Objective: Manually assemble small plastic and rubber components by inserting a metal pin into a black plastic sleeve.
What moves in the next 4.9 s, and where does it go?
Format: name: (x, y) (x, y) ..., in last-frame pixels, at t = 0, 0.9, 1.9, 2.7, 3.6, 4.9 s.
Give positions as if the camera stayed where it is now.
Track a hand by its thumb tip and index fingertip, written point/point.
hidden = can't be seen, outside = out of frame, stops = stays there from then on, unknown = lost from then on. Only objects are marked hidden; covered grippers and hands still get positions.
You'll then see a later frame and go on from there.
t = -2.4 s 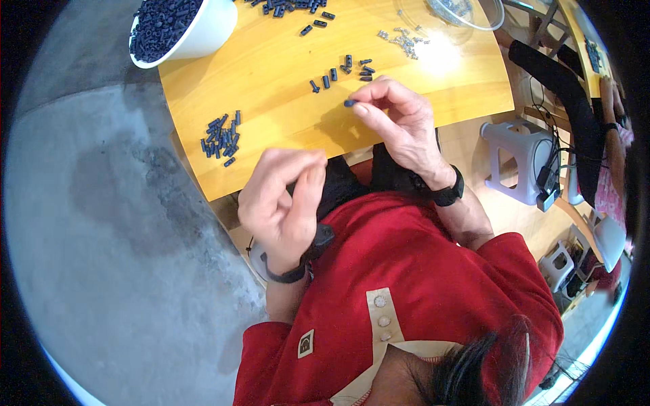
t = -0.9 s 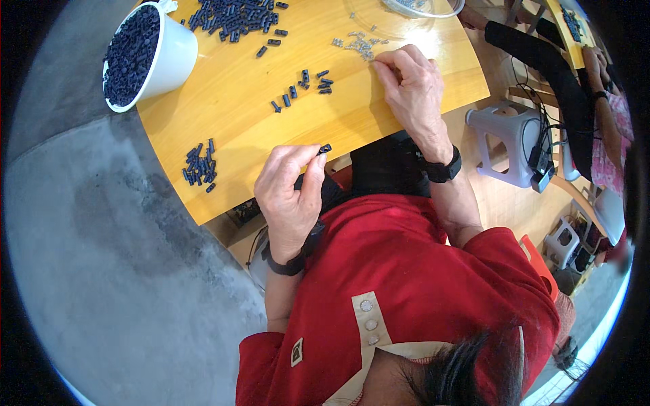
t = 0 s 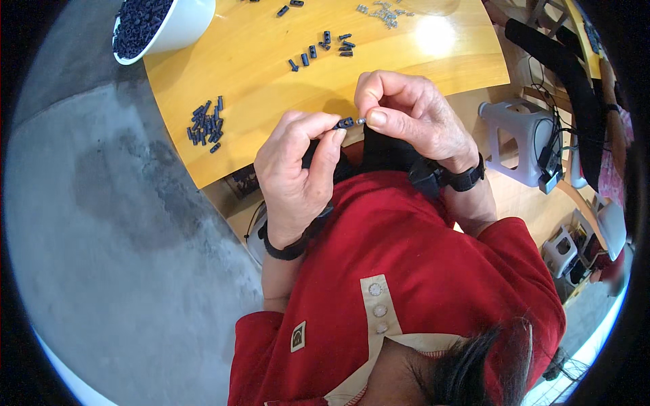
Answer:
black plastic sleeve: (345, 123) (353, 128) (330, 110) (340, 121) (344, 122) (343, 115)
black plastic plunger pin: (345, 54) (345, 54) (344, 53) (361, 111) (363, 110) (352, 109)
left hand: (336, 128)/(333, 118) (348, 131)/(344, 124) (322, 117)/(320, 112) (333, 129)/(331, 121) (338, 127)/(335, 118) (336, 123)/(335, 110)
right hand: (367, 118)/(369, 121) (360, 115)/(359, 122) (355, 59)/(355, 52) (376, 107)/(364, 104) (377, 96)/(376, 112) (361, 97)/(366, 115)

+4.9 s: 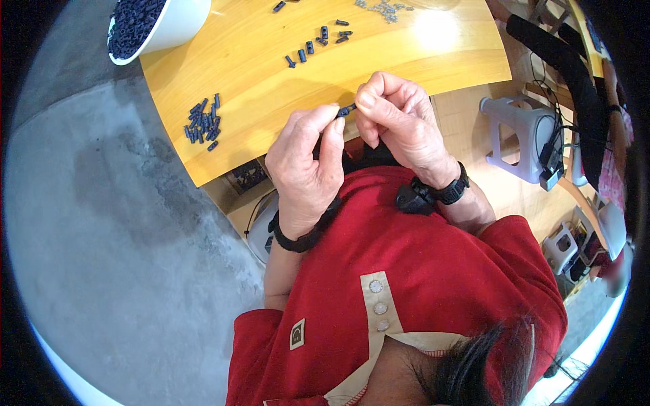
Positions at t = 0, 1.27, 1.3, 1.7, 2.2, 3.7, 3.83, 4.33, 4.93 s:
black plastic sleeve: (342, 113) (361, 125) (361, 125) hidden hidden hidden hidden hidden hidden
black plastic plunger pin: (351, 107) (366, 125) (366, 125) hidden hidden hidden hidden hidden hidden
black plastic sleeve: (302, 56) (302, 56) (302, 56) (302, 56) (302, 56) (302, 56) (302, 56) (304, 63) (319, 87)
left hand: (335, 120)/(334, 107) (349, 133)/(356, 116) (350, 134)/(358, 117) (354, 145)/(363, 126) (359, 152)/(357, 132) (275, 85)/(270, 75) (304, 69)/(295, 56) (304, 70)/(300, 60) (332, 123)/(328, 107)
right hand: (361, 94)/(366, 112) (376, 120)/(350, 130) (376, 123)/(351, 130) (367, 145)/(354, 138) (359, 149)/(361, 136) (357, 87)/(363, 96) (356, 85)/(362, 94) (356, 84)/(362, 93) (341, 109)/(348, 112)

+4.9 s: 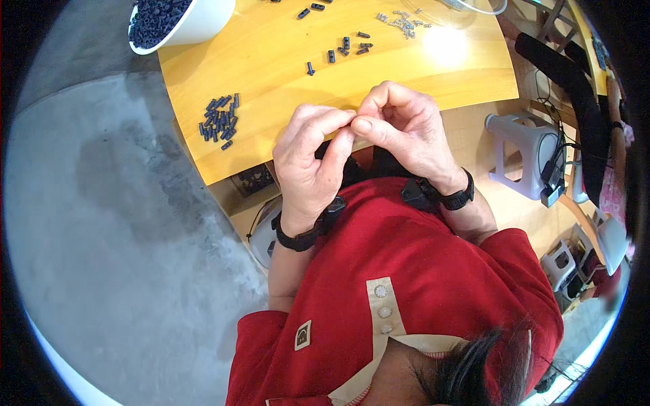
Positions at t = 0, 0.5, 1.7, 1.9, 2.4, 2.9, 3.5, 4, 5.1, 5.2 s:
black plastic sleeve: (338, 95) (354, 123) (350, 107) (355, 110) (356, 121) (357, 128) (358, 132) (357, 138) (328, 125) (326, 124)
small metal spring: hidden hidden hidden hidden (380, 97) (369, 122) hidden hidden hidden hidden
left hand: (349, 131)/(347, 115) (355, 130)/(351, 108) (342, 114)/(341, 106) (345, 117)/(344, 110) (348, 128)/(347, 120) (349, 137)/(347, 128) (349, 138)/(350, 129) (350, 141)/(349, 135) (325, 133)/(322, 126) (323, 132)/(321, 125)
right hand: (360, 117)/(365, 121) (362, 108)/(362, 132) (438, 35)/(439, 29) (432, 32)/(432, 27) (387, 94)/(376, 88) (379, 119)/(371, 114) (370, 128)/(370, 124) (369, 127)/(362, 129) (331, 75)/(319, 63) (330, 76)/(323, 66)

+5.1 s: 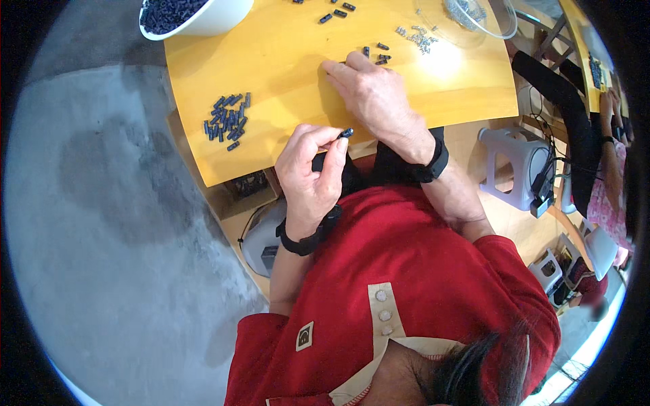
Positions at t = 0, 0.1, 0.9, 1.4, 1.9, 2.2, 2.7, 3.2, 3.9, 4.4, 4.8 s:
black plastic sleeve: (346, 133) (345, 132) (346, 146) (349, 138) (355, 133) (358, 129) (371, 133) (370, 137) (372, 138) stops
black plastic plunger pin: (384, 57) (384, 57) (384, 57) (384, 57) (384, 57) (386, 57) (391, 109) (391, 124) (390, 135) (388, 143) (387, 137)
left hand: (341, 141)/(339, 134) (339, 140)/(338, 133) (340, 151)/(339, 147) (343, 145)/(341, 141) (350, 140)/(347, 134) (352, 135)/(348, 130) (366, 140)/(363, 134) (364, 143)/(363, 136) (367, 144)/(364, 139) stops
right hand: (346, 83)/(335, 70) (344, 84)/(338, 73) outside (425, 79)/(426, 69) (396, 62)/(393, 54) (393, 63)/(394, 59) (395, 110)/(380, 99) (397, 123)/(386, 116) (395, 140)/(392, 132) (394, 147)/(395, 141) (395, 135)/(385, 134)

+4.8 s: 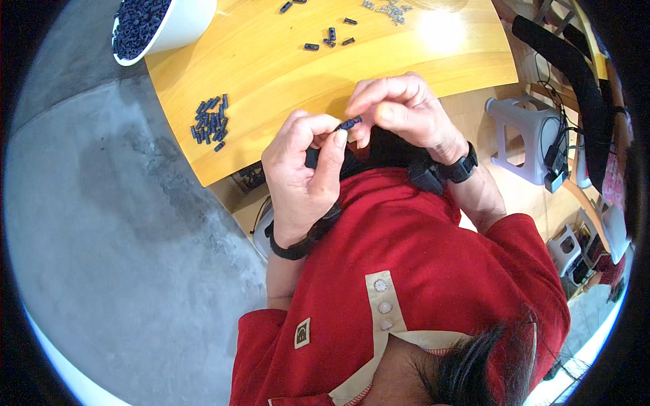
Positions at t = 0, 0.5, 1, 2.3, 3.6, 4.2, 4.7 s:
black plastic sleeve: (344, 126) (350, 121) (359, 123) hidden hidden hidden hidden
black plastic sleeve: (311, 47) (311, 47) (311, 47) (311, 47) (311, 47) (311, 47) (309, 62)
left hand: (340, 133)/(337, 129) (345, 125)/(341, 121) (352, 129)/(352, 121) (358, 144)/(354, 131) (241, 118)/(233, 107) (319, 113)/(315, 101) (310, 109)/(305, 97)
right hand: (365, 117)/(355, 116) (368, 108)/(359, 112) (377, 101)/(356, 117) (351, 137)/(336, 143) (405, 31)/(407, 27) (343, 40)/(341, 29) (325, 65)/(323, 60)

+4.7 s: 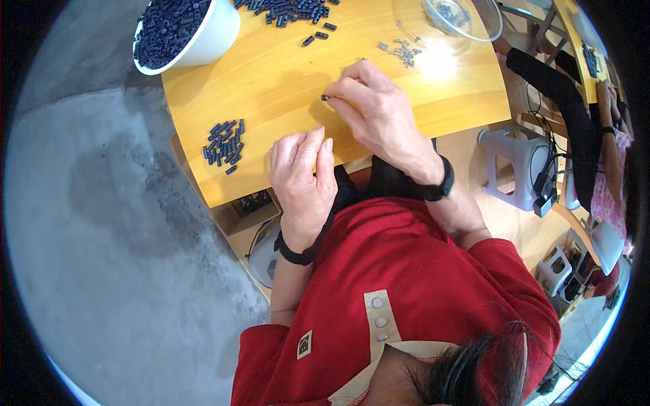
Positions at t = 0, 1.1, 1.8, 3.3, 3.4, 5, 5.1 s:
black plastic sleeve: (326, 97) (372, 155) (354, 144) (369, 162) (369, 162) (348, 150) (350, 154)
black plastic plunger pin: (363, 80) (363, 80) (363, 80) (363, 80) (363, 80) (364, 94) (368, 137)
left hand: (323, 142)/(320, 130) (364, 161)/(363, 151) (348, 151)/(345, 141) (359, 165)/(359, 156) (358, 165)/(359, 157) (342, 155)/(339, 147) (344, 160)/(342, 152)
right hand: (340, 101)/(338, 96) (377, 157)/(377, 152) (432, 45)/(428, 39) (382, 160)/(383, 153) (383, 160)/(384, 154) (369, 101)/(367, 96) (377, 130)/(373, 124)

